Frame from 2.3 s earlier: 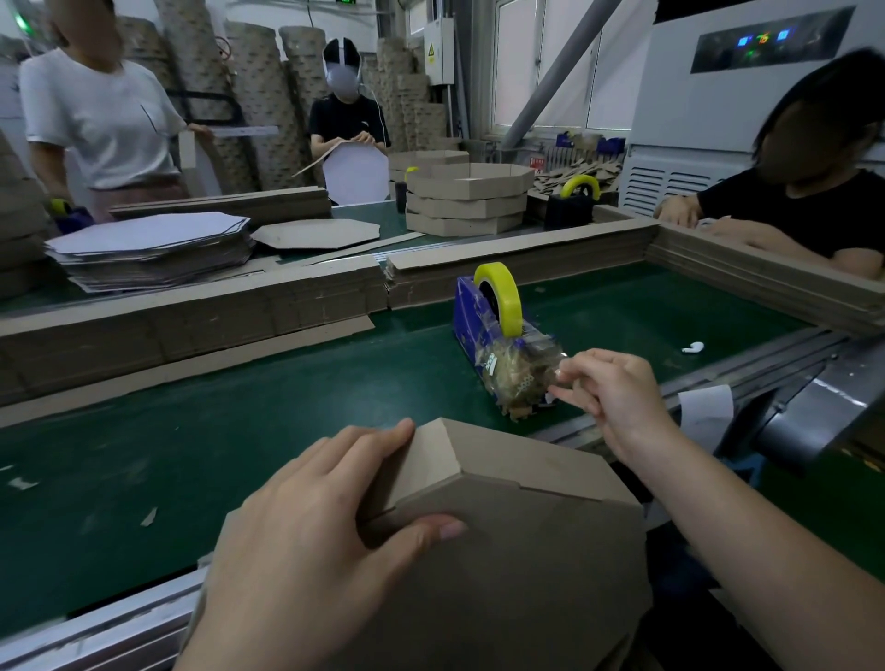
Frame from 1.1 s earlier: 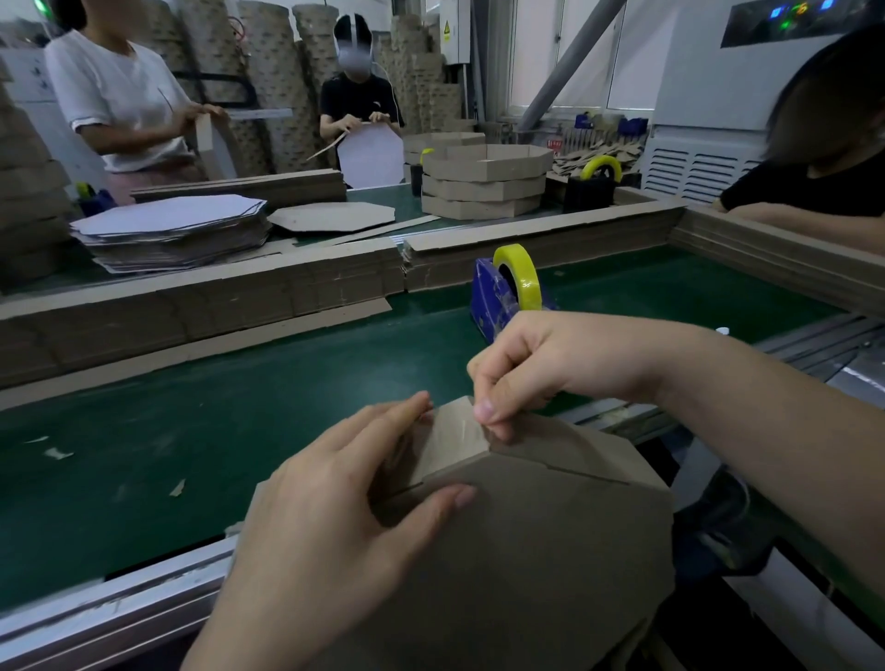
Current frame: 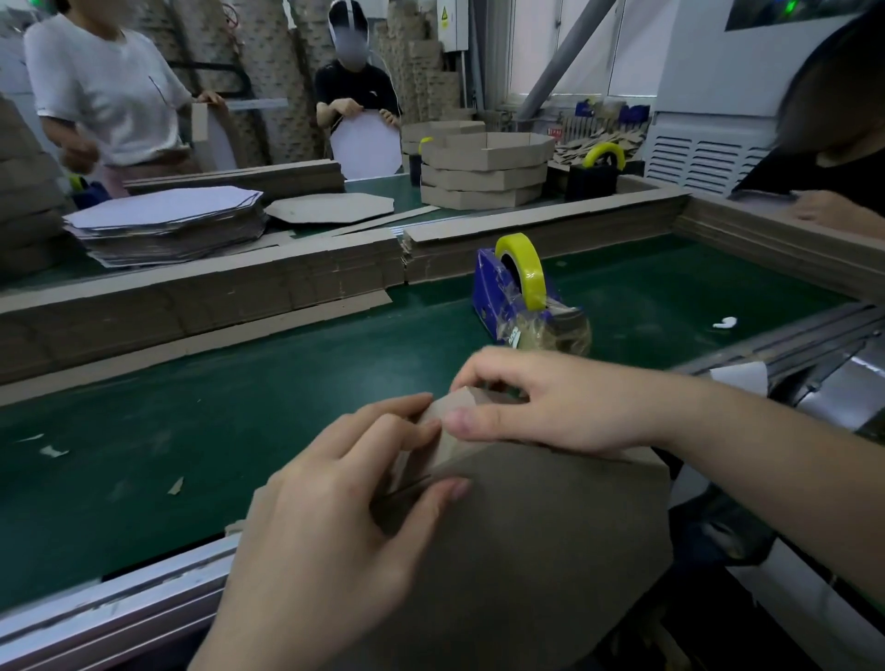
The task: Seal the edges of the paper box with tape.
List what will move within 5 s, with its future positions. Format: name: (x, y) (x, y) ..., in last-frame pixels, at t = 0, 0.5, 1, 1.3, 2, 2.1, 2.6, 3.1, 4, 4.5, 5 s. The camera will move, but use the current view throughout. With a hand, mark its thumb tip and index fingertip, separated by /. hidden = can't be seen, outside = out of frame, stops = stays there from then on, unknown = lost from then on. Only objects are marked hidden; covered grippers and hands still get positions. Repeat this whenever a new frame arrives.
octagonal cardboard box: (484, 540) (487, 539) (482, 533) (482, 532) (487, 523) (485, 515) (485, 501) (485, 501) (485, 501) (485, 501) (463, 522)
blue tape dispenser with yellow roll: (526, 307) (526, 307) (526, 307) (526, 307) (539, 309) (541, 306) (556, 296) (545, 302) (539, 308) (530, 307) (530, 307)
clear tape strip: hidden hidden hidden hidden hidden hidden hidden (561, 299) (580, 364) (437, 310) (404, 386)
left hand: (467, 481)/(438, 452) (465, 491)/(428, 450) (474, 478)/(463, 424) (473, 475)/(455, 431) (493, 459)/(472, 409) (503, 411)/(479, 364) (573, 318)/(545, 357) (558, 332)/(508, 329) (563, 334)/(507, 333) (422, 324)/(408, 359) (446, 490)/(400, 413)
right hand: (449, 414)/(461, 419) (500, 425)/(475, 444) (561, 283)/(563, 308) (545, 307)/(550, 310) (561, 302)/(560, 308) (562, 301)/(561, 310) (561, 306)/(564, 318) (566, 313)/(568, 325) (583, 370)/(604, 390) (460, 318)/(464, 337) (420, 371)/(436, 393)

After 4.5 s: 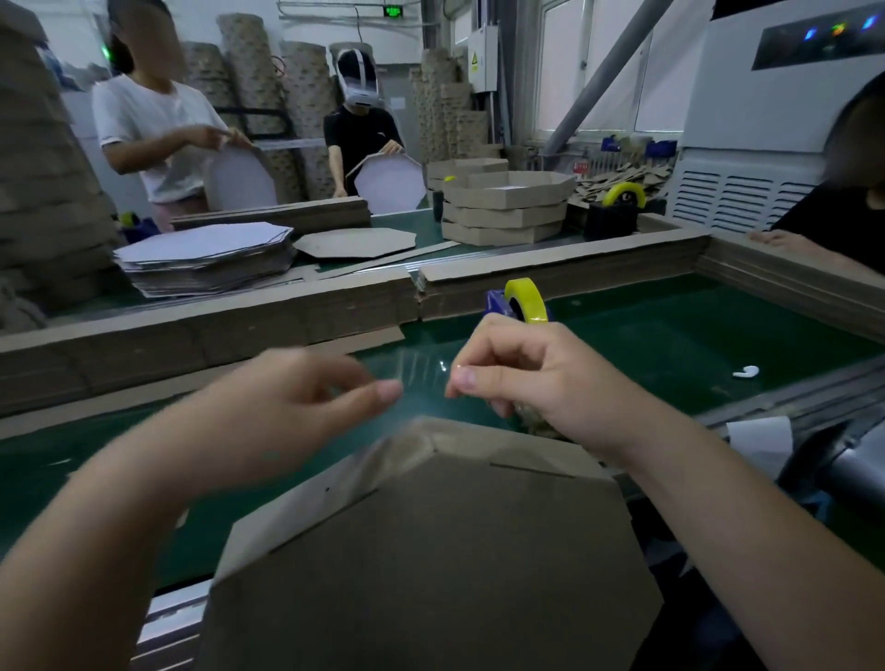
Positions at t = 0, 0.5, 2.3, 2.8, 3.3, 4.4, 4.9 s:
octagonal cardboard box: (431, 560) (436, 584) (419, 636) (472, 617) (426, 643) (437, 620) (433, 607)
clear tape strip: (423, 368) (390, 441) hidden hidden hidden hidden hidden
left hand: (404, 385)/(398, 412) (418, 555)/(385, 468) (470, 611)/(468, 530) unknown
right hand: (446, 376)/(448, 396) (409, 424)/(420, 449) (544, 480)/(536, 525) (542, 466)/(529, 469) (405, 521)/(420, 482) (456, 483)/(440, 476) (599, 330)/(587, 340)

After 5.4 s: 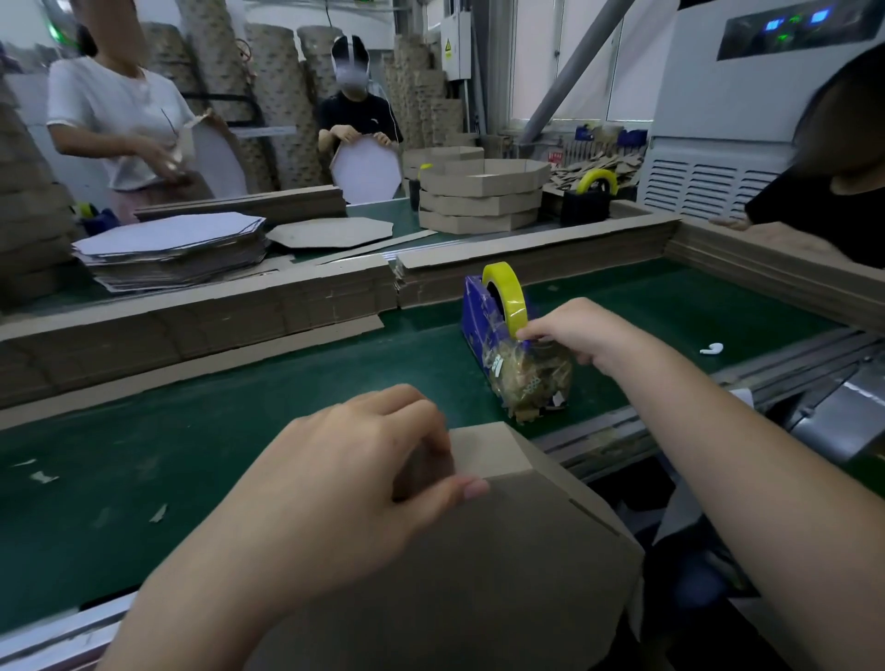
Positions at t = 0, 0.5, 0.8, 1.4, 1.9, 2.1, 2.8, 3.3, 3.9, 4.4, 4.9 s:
octagonal cardboard box: (415, 560) (438, 557) (438, 557) (438, 557) (438, 557) (438, 557) (390, 592) (397, 594) (393, 602) (392, 604) (385, 600)
clear tape strip: hidden hidden hidden (540, 327) (550, 365) (562, 387) (399, 433) (406, 491) (405, 518) (417, 515) hidden
left hand: (494, 484)/(449, 456) (535, 369)/(487, 377) (530, 377)/(493, 348) (527, 368)/(488, 365) (531, 369)/(489, 364) (535, 377)/(483, 368) (391, 504)/(414, 471) (383, 505)/(403, 486) (383, 525)/(393, 498) (425, 502)/(426, 503) (416, 517)/(399, 489)
right hand: (512, 331)/(532, 341) (530, 321)/(529, 326) (534, 317)/(531, 322) (547, 347)/(554, 366) (552, 372)/(565, 394) (573, 386)/(584, 407) (414, 476)/(408, 487) (411, 503)/(395, 513) (418, 510)/(401, 547) (418, 555)/(390, 568) (476, 518)/(463, 506)

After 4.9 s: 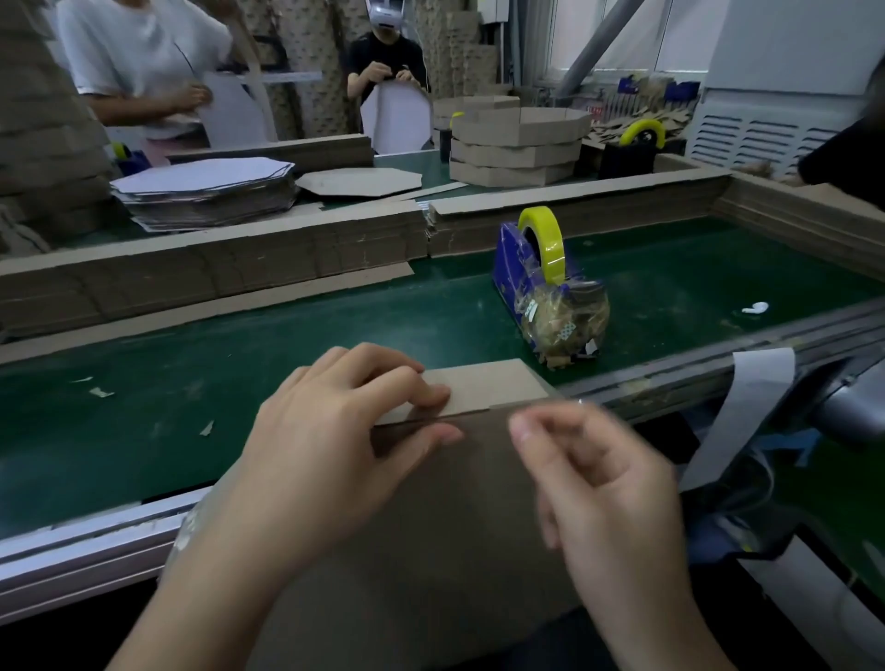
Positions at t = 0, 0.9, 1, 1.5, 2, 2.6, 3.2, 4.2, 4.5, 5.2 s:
octagonal cardboard box: (415, 519) (459, 513) (446, 516) (435, 508) (433, 501) (431, 498) (431, 497) (427, 504) (422, 509) (414, 511)
clear tape strip: hidden hidden hidden hidden hidden hidden (581, 277) (501, 384) (476, 418) (477, 424)
left hand: (459, 428)/(439, 408) (397, 478)/(404, 389) (397, 468)/(411, 410) (472, 427)/(492, 398) (462, 420)/(484, 390) (462, 419)/(482, 391) (467, 414)/(487, 389) (473, 421)/(468, 414) (455, 428)/(469, 408) (483, 406)/(480, 423)
right hand: (520, 429)/(503, 425) (564, 386)/(548, 383) (534, 392)/(525, 388) (519, 382)/(513, 383) (591, 260)/(587, 279) (568, 262)/(572, 264) (591, 297)/(608, 309) (509, 393)/(492, 407) (469, 408)/(466, 440) (469, 450)/(460, 474)

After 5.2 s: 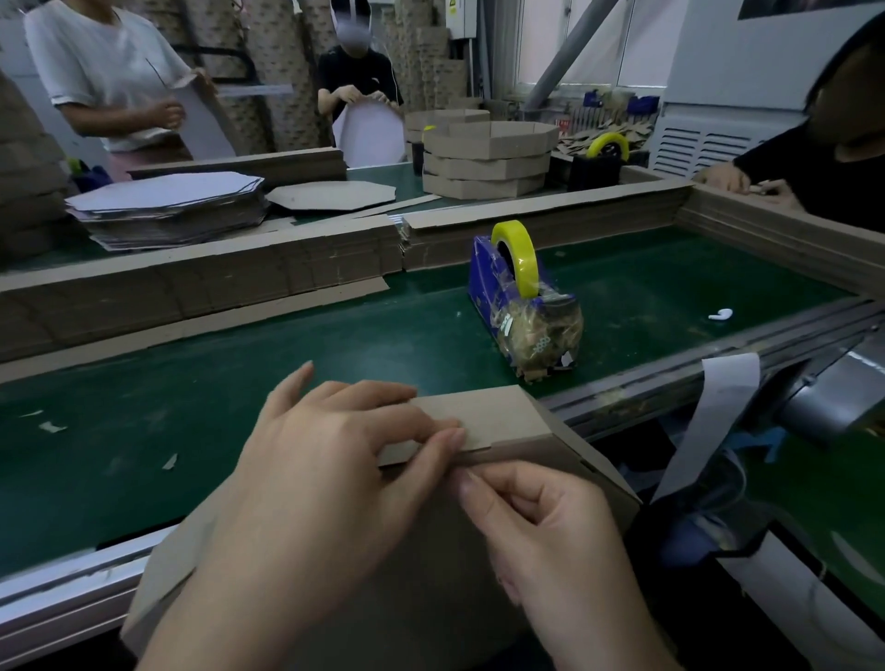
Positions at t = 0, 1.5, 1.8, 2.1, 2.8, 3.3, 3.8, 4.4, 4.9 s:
octagonal cardboard box: (394, 537) (404, 540) (403, 528) (404, 522) (399, 516) (402, 514) (406, 514) (399, 517) (398, 534)
clear tape strip: hidden hidden hidden hidden hidden (551, 272) (556, 295) (568, 322) (462, 447)
left hand: (458, 433)/(457, 448) (460, 473)/(482, 435) (460, 454)/(478, 428) (447, 462)/(471, 425) (453, 453)/(476, 420) (459, 453)/(478, 422) (460, 451)/(479, 422) (464, 451)/(458, 443) (440, 466)/(449, 450)
right hand: (446, 477)/(438, 503) (499, 401)/(484, 409) (514, 387)/(479, 393) (513, 381)/(479, 395) (542, 283)/(539, 300) (552, 288)/(551, 290) (565, 319)/(573, 329) (577, 336)/(578, 345) (472, 448)/(451, 480)

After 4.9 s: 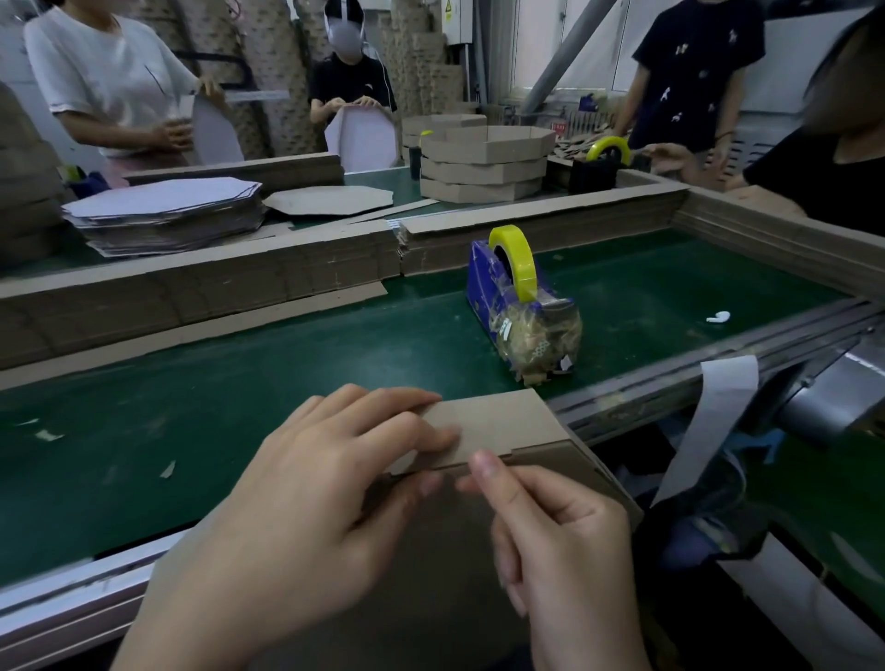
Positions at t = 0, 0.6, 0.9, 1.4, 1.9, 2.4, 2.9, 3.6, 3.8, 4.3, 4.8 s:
octagonal cardboard box: (398, 542) (399, 544) (399, 551) (397, 558) (397, 543) (413, 533) (415, 523) (411, 512) (411, 513) (418, 503) (417, 505)
blue tape dispenser with yellow roll: (521, 306) (521, 306) (521, 306) (521, 306) (521, 306) (521, 306) (521, 306) (523, 298) (503, 303) stops
clear tape strip: (462, 454) (465, 460) (477, 466) hidden hidden hidden hidden hidden hidden hidden hidden
clear tape strip: hidden hidden hidden hidden hidden hidden hidden (550, 281) (543, 292) (555, 295) (562, 312)
left hand: (440, 474)/(449, 457) (455, 463)/(482, 448) (491, 444)/(460, 470) (461, 513)/(441, 435) (506, 523)/(485, 442) (534, 524)/(511, 435) (528, 509)/(505, 433) (518, 483)/(496, 421) (515, 485)/(495, 419) (516, 470)/(496, 411) (513, 466)/(494, 409)
right hand: (472, 455)/(451, 487) (466, 500)/(449, 504) (465, 512)/(449, 546) (516, 413)/(496, 435) (463, 436)/(485, 444) (494, 423)/(496, 434) (550, 278)/(548, 298) (552, 293)/(554, 300) (554, 307)/(564, 314) (577, 302)/(594, 309) (587, 324)/(607, 336)

